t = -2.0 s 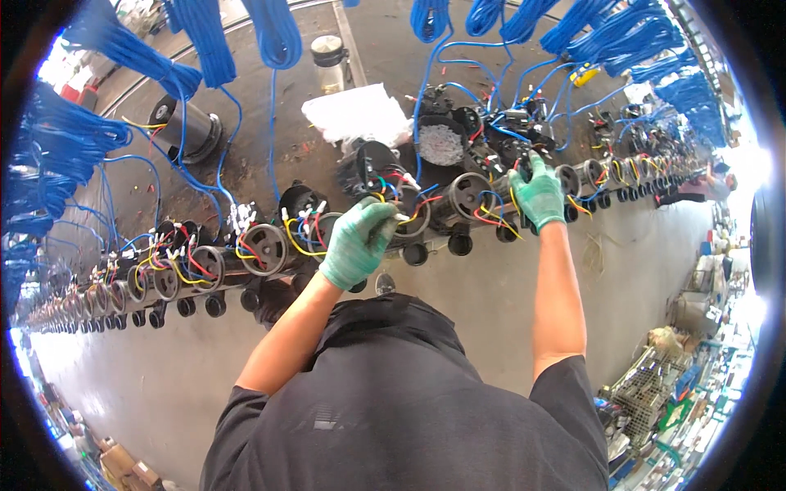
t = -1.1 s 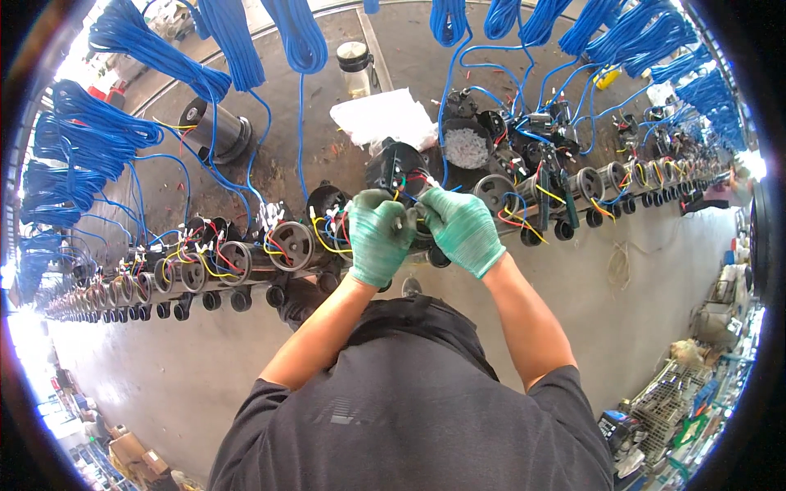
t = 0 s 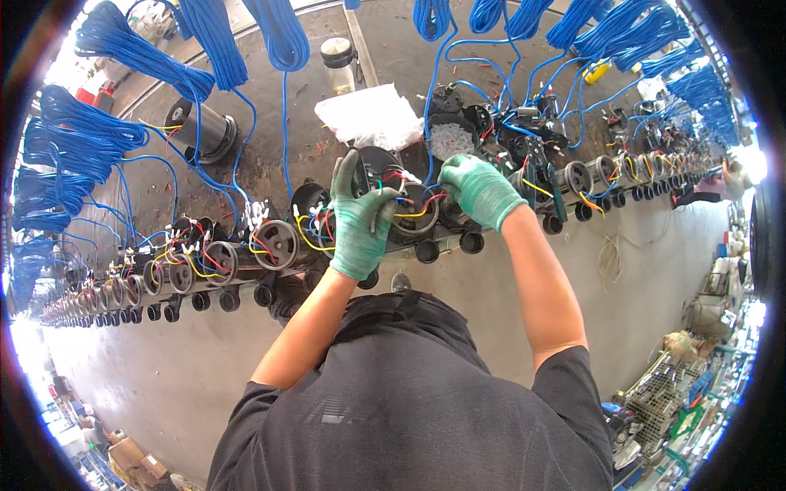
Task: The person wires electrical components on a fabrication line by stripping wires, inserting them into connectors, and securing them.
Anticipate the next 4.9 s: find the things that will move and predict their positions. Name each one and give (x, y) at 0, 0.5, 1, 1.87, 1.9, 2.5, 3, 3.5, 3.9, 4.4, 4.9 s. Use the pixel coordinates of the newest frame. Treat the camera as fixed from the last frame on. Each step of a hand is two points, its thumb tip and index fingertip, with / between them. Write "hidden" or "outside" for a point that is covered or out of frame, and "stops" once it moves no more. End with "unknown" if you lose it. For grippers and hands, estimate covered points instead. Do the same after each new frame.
left hand: (392, 203)/(395, 192) (393, 203)/(395, 192) (393, 206)/(398, 192) (395, 217)/(406, 207) (395, 216)/(406, 206) (395, 215)/(407, 205) (395, 216)/(405, 205) (401, 215)/(405, 205) (398, 219)/(407, 206) (405, 222)/(410, 211) (408, 223)/(413, 211)
right hand: (455, 185)/(445, 177) (422, 227)/(422, 220) (420, 202)/(413, 191) (420, 209)/(414, 220) (423, 205)/(415, 216) (421, 211)/(415, 223) (415, 219)/(414, 216) (425, 217)/(412, 207) (417, 214)/(422, 210) (450, 151)/(446, 145) (452, 156)/(449, 151)

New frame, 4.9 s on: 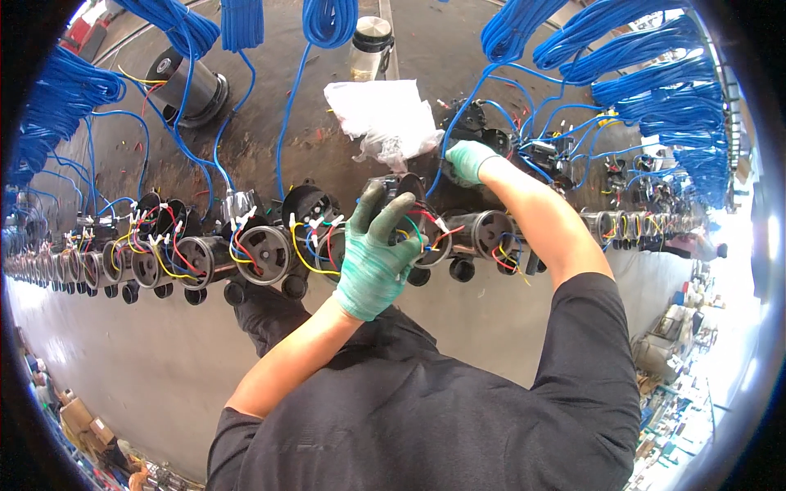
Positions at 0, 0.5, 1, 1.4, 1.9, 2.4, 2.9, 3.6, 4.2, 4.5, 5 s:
dark-handled crimping pliers: (531, 252) (531, 252) (531, 252) (531, 252) (531, 252) (570, 239) (446, 271) (430, 272) (523, 253) (551, 217) (553, 239)
small translucent crimp connector: hidden (474, 149) (443, 239) (421, 241) (419, 239) (421, 237) (420, 238) (419, 239) (413, 237) (419, 242) (415, 250)
left hand: (413, 248)/(424, 240) (408, 240)/(421, 233) (406, 240)/(420, 233) (403, 241)/(412, 235) (405, 239)/(408, 236) (412, 237)/(408, 236) (408, 241)/(412, 236) (401, 242)/(410, 237) (404, 240)/(404, 239) (407, 243)/(409, 242) (408, 247)/(404, 246)
right hand: (456, 171)/(452, 164) (483, 152)/(477, 146) (446, 246)/(448, 235) (433, 245)/(436, 234) (550, 227)/(561, 213) (552, 254)/(584, 220) (442, 295)/(456, 240) (429, 293)/(433, 250) (501, 270)/(528, 216) (538, 217)/(555, 198) (485, 220)/(487, 218)

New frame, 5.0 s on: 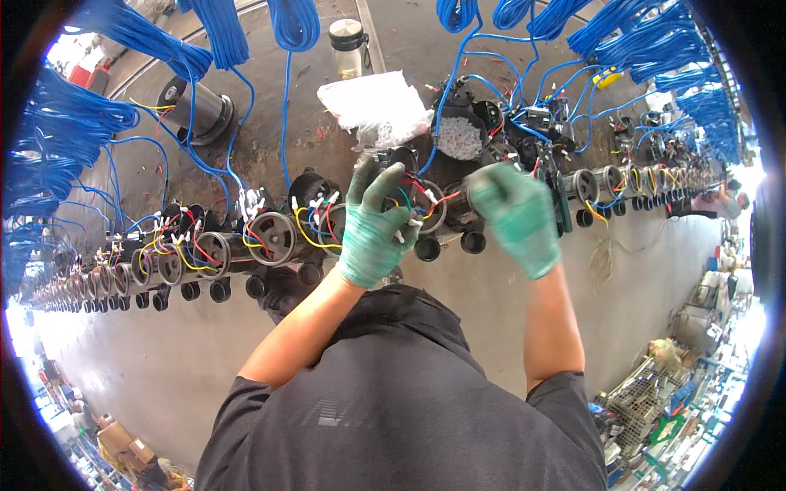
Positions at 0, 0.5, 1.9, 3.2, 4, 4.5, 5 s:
left hand: (409, 220)/(405, 219) (403, 218)/(409, 202) (406, 204)/(410, 195) (418, 214)/(427, 200) (421, 218)/(429, 209) (421, 216)/(429, 207) (422, 221)/(427, 213)
right hand: (476, 180)/(481, 179) (421, 205)/(426, 199) (444, 224)/(435, 212) (433, 213)/(438, 216) (443, 223)/(441, 214) (450, 222)/(442, 207) (458, 198)/(450, 236)

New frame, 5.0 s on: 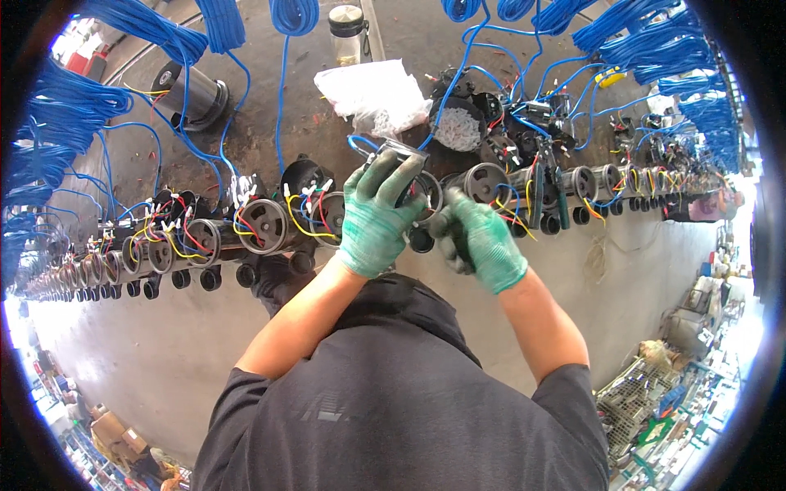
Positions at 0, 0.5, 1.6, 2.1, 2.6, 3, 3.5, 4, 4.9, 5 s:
dark-handled crimping pliers: (544, 185) (544, 185) (544, 185) (544, 185) (544, 185) (545, 181) (473, 240) (436, 232) (449, 240) (498, 234)
small translucent crimp connector: hidden hidden (480, 161) (440, 208) (428, 202) (428, 208) (426, 208) (427, 206) (420, 203) hidden
left hand: (415, 211)/(421, 204) (419, 212)/(428, 203) (414, 212)/(418, 205) (412, 207)/(424, 190) (414, 213)/(418, 201) (410, 209)/(418, 201) (412, 210)/(414, 204) (407, 207)/(415, 193) (406, 207)/(414, 198) (405, 199)/(411, 190)
right hand: (454, 189)/(444, 228) (472, 137)/(465, 133) (479, 172)/(468, 154) (441, 215)/(442, 200) (430, 213)/(431, 200) (531, 199)/(561, 165) (465, 263)/(485, 214) (417, 262)/(445, 207) (444, 269)/(460, 203) (476, 257)/(497, 197)

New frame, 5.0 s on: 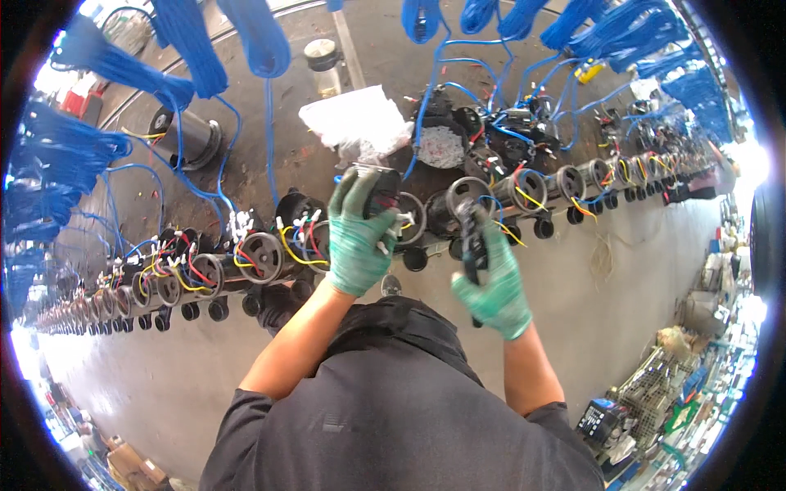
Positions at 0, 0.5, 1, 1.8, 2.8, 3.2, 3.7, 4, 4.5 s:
black motor end cap with wires: (375, 191) (381, 189) (388, 196) (381, 196) (357, 188) (354, 183) (358, 180) (367, 178) (365, 181)
dark-handled crimping pliers: (473, 245) (600, 157) (602, 174) stops
black motor end cap with wires: (435, 106) (435, 106) (435, 106) (435, 106) (435, 106) (435, 106) (435, 106) (520, 95) (503, 123)
coiled blue power cord: (420, 20) (420, 20) (420, 20) (305, 17) outside stops
coiled blue power cord: (478, 16) (478, 16) (478, 16) (478, 16) (478, 16) (478, 16) outside (533, 3) outside
left hand: (388, 222)/(392, 214) (382, 216)/(385, 211) (391, 230)/(394, 221) (402, 240)/(404, 224) (351, 202)/(335, 197) (350, 202)/(336, 200) (356, 192)/(342, 191) (346, 196)/(333, 193) (351, 174)/(328, 171)
right hand: (462, 270)/(476, 209) (588, 160)/(603, 145) (565, 146)/(573, 130) (333, 34)/(321, 39) (431, 114)/(424, 115) (489, 72)/(490, 65) (508, 65)/(511, 62) outside (543, 27)/(527, 17)

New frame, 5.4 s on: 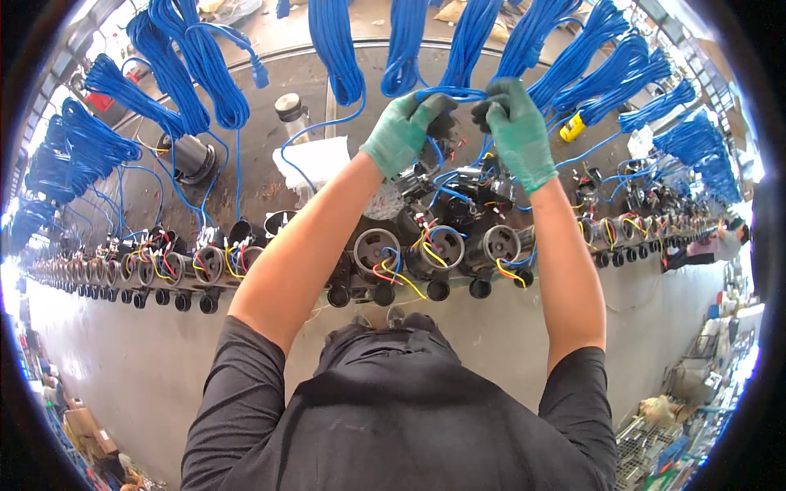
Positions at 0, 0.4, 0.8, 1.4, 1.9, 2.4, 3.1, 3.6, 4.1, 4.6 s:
black motor end cap with wires: (418, 182) (468, 177) (500, 153) (350, 228) (326, 323) (332, 311) (337, 308) (359, 287) (376, 193) (328, 239)
coiled blue power cord: (404, 47) (415, 47) (404, 65) (382, 61) (367, 55) stops
black end cap with capacitor and leads: (415, 218) (415, 218) (415, 218) (415, 218) (457, 192) (461, 194) (473, 197) (473, 197) hidden hidden
left hand: (438, 96)/(450, 103) (426, 66)/(460, 79) (322, 108)/(346, 111) (291, 168)/(329, 195) (309, 253)/(320, 290) (339, 248)/(341, 276) (328, 244)/(338, 275) (327, 189)/(330, 222) (302, 189)/(340, 172) (292, 236)/(300, 210)
right hand: (483, 108)/(483, 90) (455, 165)/(453, 150) (501, 127)/(503, 120) (415, 194)/(408, 175) (461, 179)/(464, 178) (467, 200)/(465, 196) (409, 412)/(404, 395) (399, 322)/(418, 296) (394, 202)/(392, 173) (437, 194)/(433, 190)

